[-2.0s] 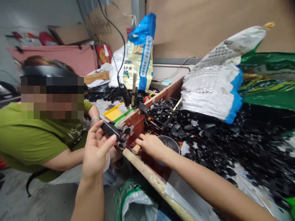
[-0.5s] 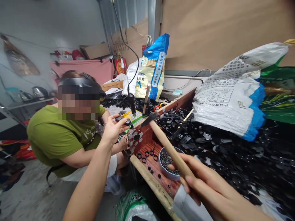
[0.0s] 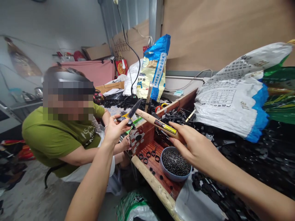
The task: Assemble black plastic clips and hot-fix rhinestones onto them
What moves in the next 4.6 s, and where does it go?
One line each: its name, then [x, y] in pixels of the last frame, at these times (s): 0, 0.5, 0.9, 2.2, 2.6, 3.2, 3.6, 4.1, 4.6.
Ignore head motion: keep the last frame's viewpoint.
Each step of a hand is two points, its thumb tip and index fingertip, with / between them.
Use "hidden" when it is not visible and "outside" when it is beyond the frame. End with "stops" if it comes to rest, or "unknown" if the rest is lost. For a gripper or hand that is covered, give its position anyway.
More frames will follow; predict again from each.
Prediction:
wooden-handled hammer: [154, 122] [155, 123] [154, 116] [153, 143] stops
black plastic clip assembly: [124, 120] [125, 121] [125, 120] [167, 162] [218, 189] outside outside outside outside
left hand: [130, 119]/[120, 116] [130, 119]/[120, 116] [130, 119]/[120, 116] [165, 159]/[167, 146] [206, 182]/[212, 171] outside outside outside outside
right hand: [172, 137]/[166, 127] [173, 132]/[164, 122] [174, 131]/[165, 120] [174, 148]/[168, 142] [237, 180]/[231, 169] outside unknown

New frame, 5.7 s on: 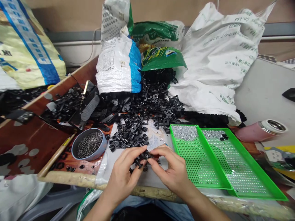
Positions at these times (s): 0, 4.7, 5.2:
left hand: [142, 163]/[146, 148] [79, 88]/[75, 89] [84, 88]/[82, 91]

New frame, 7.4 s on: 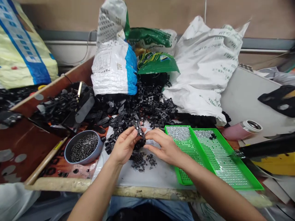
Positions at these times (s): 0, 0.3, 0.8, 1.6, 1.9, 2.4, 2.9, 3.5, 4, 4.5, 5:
black plastic clip frame with arms: [139, 130] [141, 141] [146, 150] [147, 149] [143, 148] [142, 149] [148, 149] [150, 155] [151, 146] [164, 144] [160, 156]
oblong black plastic clip housing: hidden hidden hidden hidden hidden hidden hidden hidden hidden [117, 121] [147, 147]
left hand: [137, 131]/[140, 125] [139, 142]/[142, 138] [144, 148]/[144, 140] [146, 148]/[144, 140] [143, 146]/[139, 137] [142, 149]/[141, 141] [149, 154]/[147, 145] [148, 154]/[148, 145] [147, 146]/[151, 141] [117, 126]/[117, 124] [147, 148]/[142, 149]
right hand: [147, 144]/[146, 142] [155, 154]/[151, 156] [154, 152]/[151, 154] [155, 155]/[158, 148] [155, 154]/[153, 148] [152, 153]/[149, 153] [155, 147]/[151, 147] [156, 153]/[150, 153] [155, 150]/[154, 149] [164, 144]/[163, 143] [159, 157]/[153, 155]

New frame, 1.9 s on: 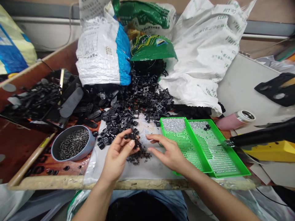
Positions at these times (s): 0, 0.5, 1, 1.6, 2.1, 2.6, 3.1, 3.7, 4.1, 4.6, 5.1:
black plastic clip frame with arms: [136, 142] [135, 143] [141, 143] [143, 150] [144, 140] [158, 137] [153, 150] [154, 141] [152, 141] [153, 149] [152, 148]
oblong black plastic clip housing: hidden hidden hidden hidden hidden [108, 115] [140, 142] [142, 154] [142, 154] [146, 149] [146, 147]
left hand: [135, 142]/[132, 132] [134, 144]/[133, 135] [142, 149]/[141, 140] [141, 149]/[141, 139] [140, 140]/[144, 135] [108, 120]/[108, 118] [139, 143]/[135, 144] [142, 150]/[143, 139] [142, 150]/[144, 139] [146, 147]/[143, 135] [146, 145]/[143, 132]
right hand: [149, 148]/[146, 141] [146, 147]/[143, 146] [148, 142]/[144, 141] [149, 148]/[142, 149] [148, 144]/[148, 143] [158, 137]/[157, 137] [153, 151]/[146, 150] [151, 140]/[151, 134] [150, 140]/[151, 135] [148, 145]/[152, 140] [148, 143]/[151, 139]

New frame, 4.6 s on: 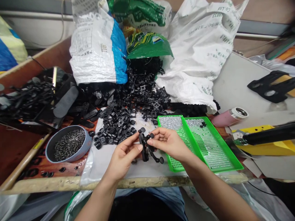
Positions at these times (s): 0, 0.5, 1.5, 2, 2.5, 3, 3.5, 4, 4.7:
black plastic clip frame with arms: [150, 147] [149, 147] [153, 151] [152, 147] [152, 150] [153, 142] [150, 141] [148, 141] [155, 159]
oblong black plastic clip housing: [143, 147] [144, 145] [149, 149] [148, 145] [150, 146] [151, 144] [148, 142] [147, 140] [153, 155]
oval black plastic cover: hidden hidden hidden hidden [148, 141] [150, 141] [148, 140] [147, 138] [153, 152]
left hand: [144, 146]/[140, 134] [143, 143]/[140, 131] [153, 148]/[147, 137] [153, 146]/[147, 135] [150, 141]/[148, 133] [148, 139]/[146, 132] [148, 141]/[142, 135] [146, 139]/[142, 133] [148, 151]/[150, 148]
right hand: [146, 143]/[149, 139] [145, 142]/[149, 138] [171, 109]/[171, 108] [176, 109]/[172, 107] [160, 144]/[152, 148] [156, 142]/[153, 138] [156, 143]/[156, 146] [153, 150]/[149, 145] [165, 147]/[155, 146]

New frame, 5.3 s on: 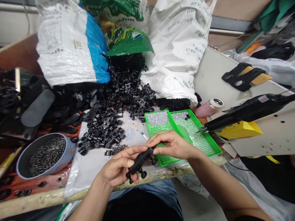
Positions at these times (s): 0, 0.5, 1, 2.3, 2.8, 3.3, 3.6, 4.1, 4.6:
black plastic clip frame with arms: [143, 168] [149, 162] [153, 159] [153, 161] [154, 159] [154, 159] [154, 159] [153, 161] [153, 162]
oblong black plastic clip housing: [141, 164] [147, 158] [151, 154] [151, 155] [151, 151] stops
oval black plastic cover: [140, 161] [147, 156] [151, 152] [151, 152] [151, 148] stops
black corded electric screwdriver: [242, 112] [260, 108] [205, 125] [203, 136] [208, 134] [206, 135] [206, 135] [197, 143] [193, 147]
left hand: [135, 164]/[144, 150] [151, 159]/[149, 146] [156, 155]/[153, 144] [154, 156]/[152, 147] [153, 152]/[147, 140] [154, 152]/[148, 141] [155, 153]/[148, 141] [154, 154]/[149, 141] [156, 155]/[151, 141]
right hand: [152, 153]/[147, 149] [224, 108]/[249, 103] [178, 125]/[182, 123] [165, 136]/[170, 130] [178, 131]/[183, 131] [178, 131]/[183, 130] [178, 131]/[183, 130] [162, 145]/[165, 140] [162, 152]/[162, 146]

